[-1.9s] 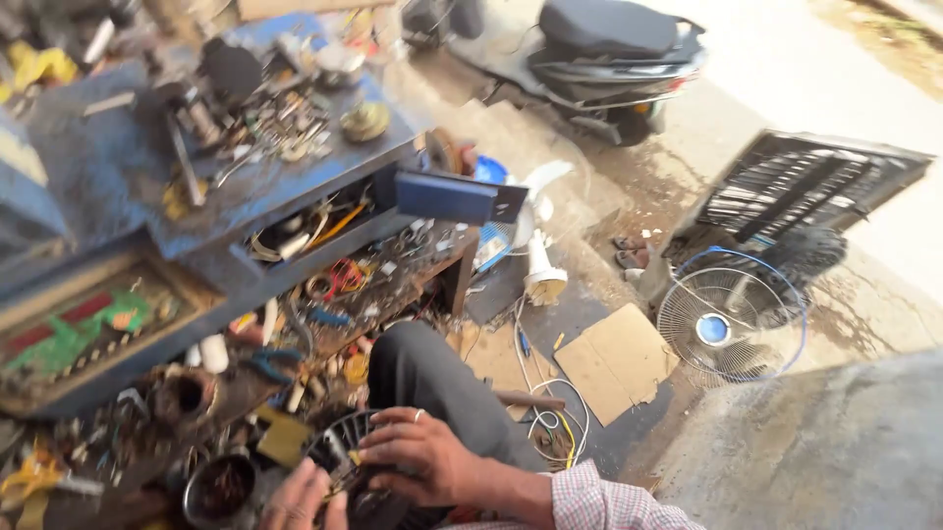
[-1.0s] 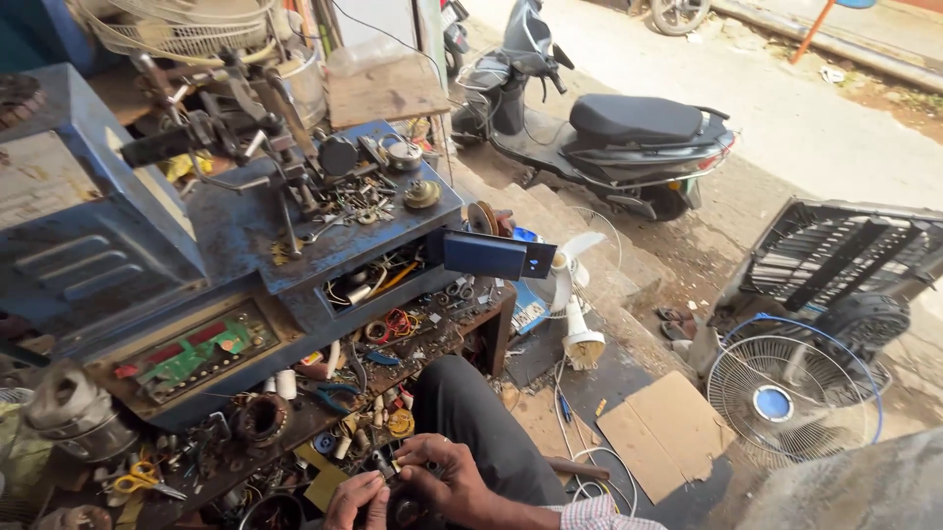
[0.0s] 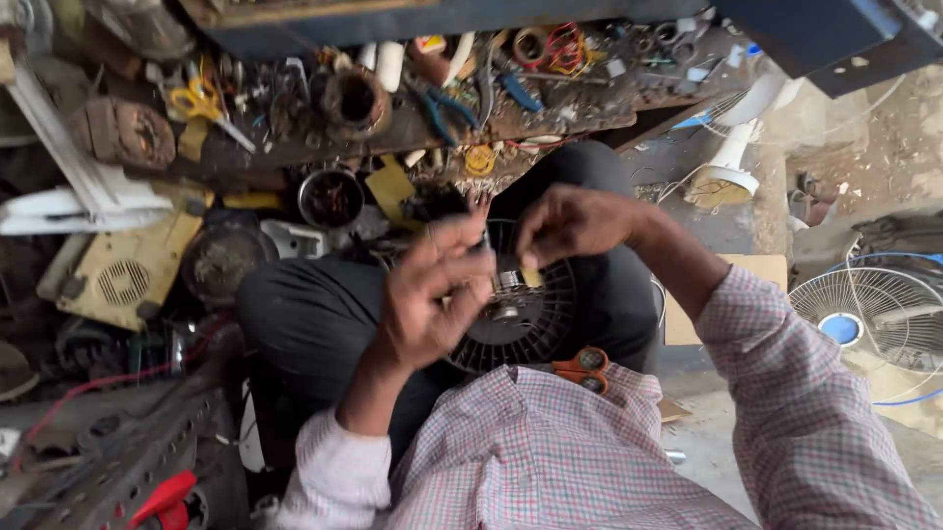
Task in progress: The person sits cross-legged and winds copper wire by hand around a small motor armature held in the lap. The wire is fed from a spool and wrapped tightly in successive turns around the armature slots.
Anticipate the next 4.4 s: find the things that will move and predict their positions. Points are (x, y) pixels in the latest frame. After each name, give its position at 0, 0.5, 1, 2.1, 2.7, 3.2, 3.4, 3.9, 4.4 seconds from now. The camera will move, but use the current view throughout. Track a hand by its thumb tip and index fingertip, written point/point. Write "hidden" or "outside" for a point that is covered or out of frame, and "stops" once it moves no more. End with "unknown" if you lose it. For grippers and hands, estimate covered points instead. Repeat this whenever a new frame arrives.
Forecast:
small motor armature with steel shaft: (501, 283) (502, 286) (484, 298) (507, 288) (512, 285) (516, 284) (508, 288) (515, 284) (515, 282)
left hand: (487, 285)/(483, 271) (506, 312)/(514, 300) (512, 242)/(499, 238) (501, 225)/(489, 220) (503, 254)/(495, 243) (512, 320)/(516, 301) (522, 240)/(503, 230) (504, 263)/(494, 263) (522, 319)/(512, 301)
right hand: (513, 274)/(508, 274) (571, 336)/(555, 329) (511, 286)/(530, 284) (538, 191)/(534, 183) (540, 172)/(540, 169) (548, 259)/(546, 253) (528, 231)/(532, 228) (541, 217)/(539, 209) (542, 243)/(536, 230)

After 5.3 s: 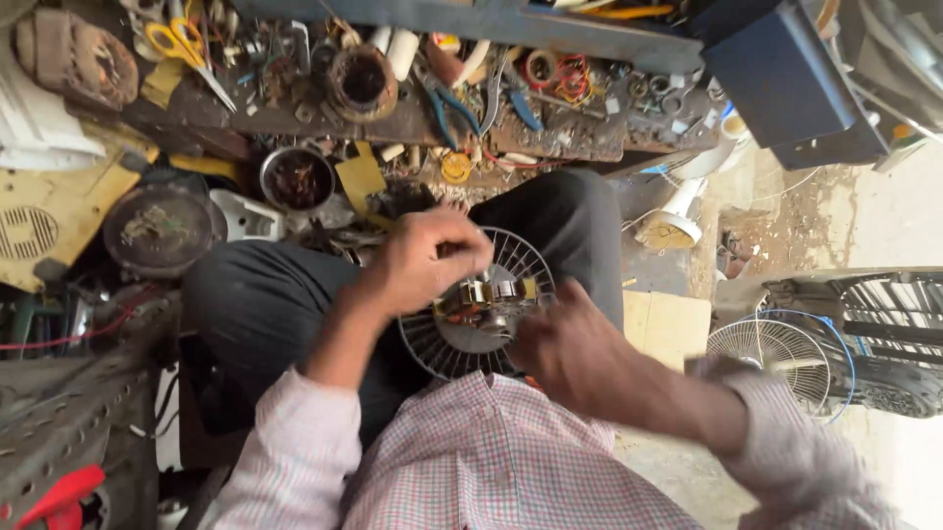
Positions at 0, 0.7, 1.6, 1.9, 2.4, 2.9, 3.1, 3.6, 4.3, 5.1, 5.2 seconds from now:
left hand: (511, 273)/(512, 257) (500, 309)/(502, 287) (510, 245)/(489, 235) (495, 314)/(492, 305) (477, 261)/(482, 249) (480, 265)/(478, 258) (474, 241)/(469, 232) (489, 313)/(487, 303) (489, 280)/(484, 271) (491, 305)/(477, 284) (492, 314)/(480, 293)
right hand: (519, 349)/(526, 344) (542, 325)/(529, 315) (515, 252)/(510, 245) (532, 277)/(530, 271) (536, 352)/(523, 341) (529, 276)/(524, 268) (513, 304)/(501, 294) (518, 245)/(511, 236) (521, 228)/(521, 222) (533, 233)/(541, 220) (539, 271)/(536, 266)

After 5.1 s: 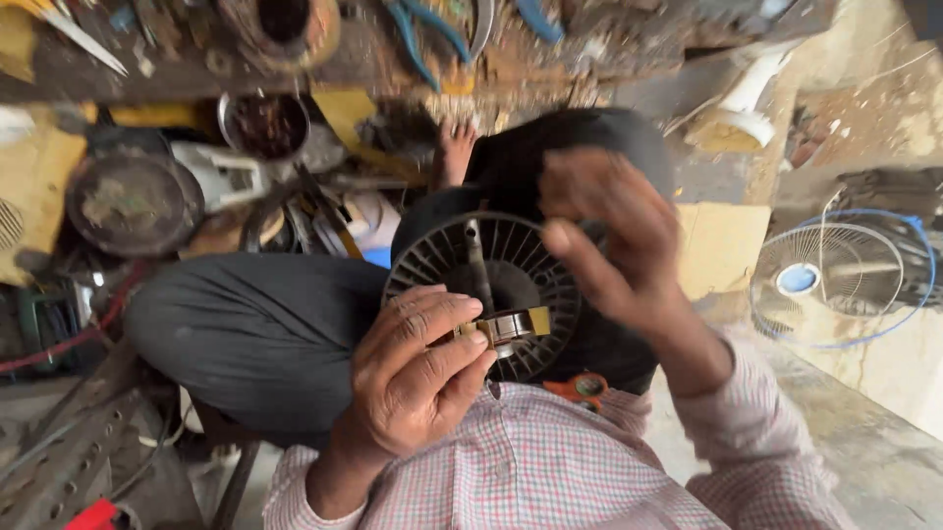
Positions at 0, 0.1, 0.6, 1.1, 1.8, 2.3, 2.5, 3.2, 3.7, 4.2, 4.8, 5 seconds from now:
small motor armature with steel shaft: (498, 328) (502, 328) (495, 319) (496, 285) (498, 298) (511, 327) (519, 312) (515, 324) (514, 305) (518, 311) (498, 319) (513, 310)
thin copper wire: hidden hidden hidden hidden hidden hidden hidden hidden (518, 213) (522, 229) (527, 248) (528, 254)
left hand: (496, 355)/(476, 335) (500, 356)/(482, 337) (480, 334)/(474, 320) (485, 291)/(485, 276) (496, 332)/(471, 258) (518, 353)/(518, 337) (490, 294)/(486, 271) (498, 337)/(515, 314) (497, 284)/(486, 269) (517, 348)/(508, 333) (506, 354)/(506, 339) (527, 256)/(498, 244)
right hand: (553, 248)/(564, 224) (560, 316)/(557, 297) (507, 322)/(531, 303) (514, 293)/(493, 265) (539, 263)/(529, 252) (581, 335)/(571, 324) (540, 202)/(538, 196) (592, 254)/(583, 236) (537, 175)/(547, 173) (539, 249)/(541, 235) (567, 273)/(567, 261) (547, 218)/(545, 216)

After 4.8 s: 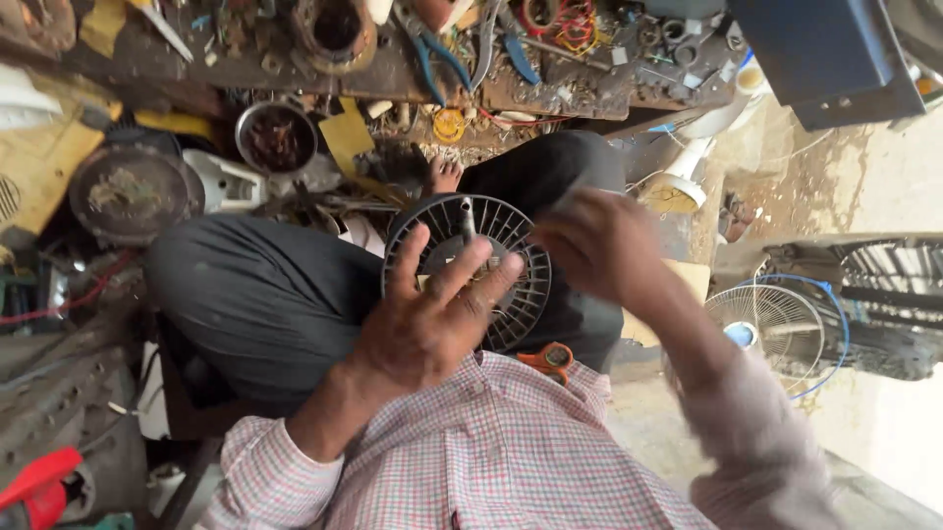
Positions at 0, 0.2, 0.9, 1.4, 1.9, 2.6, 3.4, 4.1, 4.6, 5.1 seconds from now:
thin copper wire: (500, 230) (501, 235) (496, 225) (491, 217) (495, 205) (500, 188) hidden hidden hidden hidden
left hand: (480, 308)/(480, 297) (502, 220)/(478, 216) (500, 231)/(493, 218) (504, 207)/(481, 202) (471, 242)/(464, 228) (505, 213)/(485, 207) (495, 227)/(502, 223) (502, 276)/(499, 256) (495, 213)/(492, 203) (499, 211)/(494, 205)
right hand: (533, 245)/(532, 234) (518, 205)/(516, 203) (513, 271)/(517, 275) (513, 205)/(513, 198) (516, 195)/(515, 187) (515, 180)/(521, 177) (515, 335)/(515, 332) (527, 329)/(510, 317) (519, 315)/(526, 313) (513, 207)/(509, 199)

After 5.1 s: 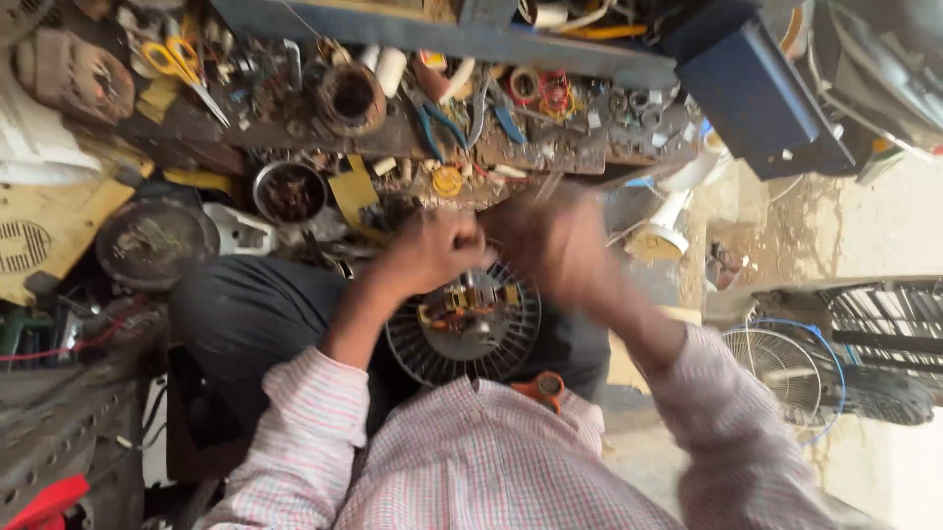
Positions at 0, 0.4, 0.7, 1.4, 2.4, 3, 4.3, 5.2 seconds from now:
small motor armature with steel shaft: (471, 302) (479, 298) (470, 302) (478, 295) (441, 289) (448, 287) (462, 289) (463, 268)
left hand: (487, 253)/(483, 248) (470, 325)/(473, 317) (487, 254)/(483, 246) (490, 286)/(490, 263) (499, 234)/(463, 227) (510, 226)/(459, 215) (523, 235)/(455, 234) (531, 225)/(466, 226)
right hand: (499, 249)/(496, 242) (513, 266)/(512, 258) (498, 347)/(510, 346) (515, 370)/(507, 366) (494, 401)/(503, 367) (565, 274)/(570, 262) outside (575, 17)/outside

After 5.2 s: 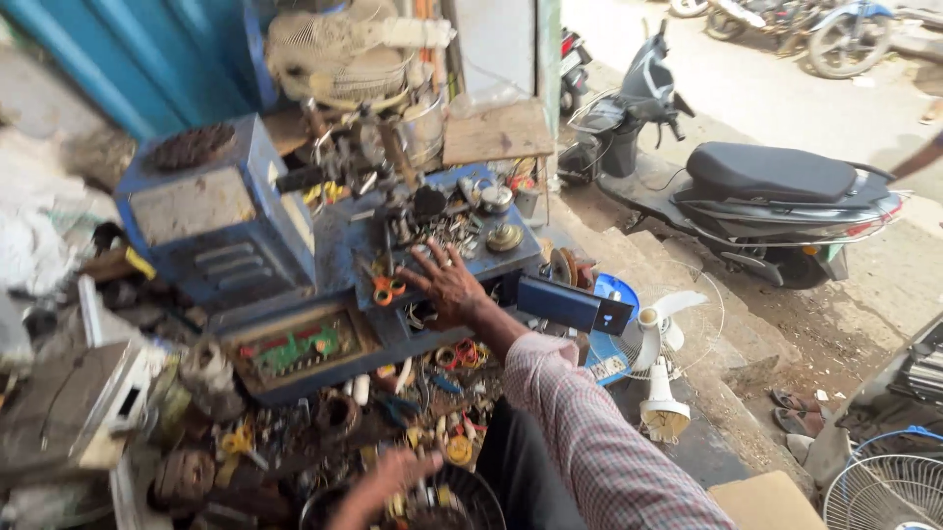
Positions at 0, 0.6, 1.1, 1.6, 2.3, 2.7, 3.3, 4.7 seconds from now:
small motor armature with steel shaft: (427, 505) outside outside outside outside outside outside outside
thin copper wire: hidden hidden hidden hidden (411, 483) (416, 501) outside hidden
left hand: (460, 447)/(423, 471) (450, 490)/(418, 529) outside/(389, 523) outside outside outside (427, 521)/(416, 526) (411, 522)/(411, 515)

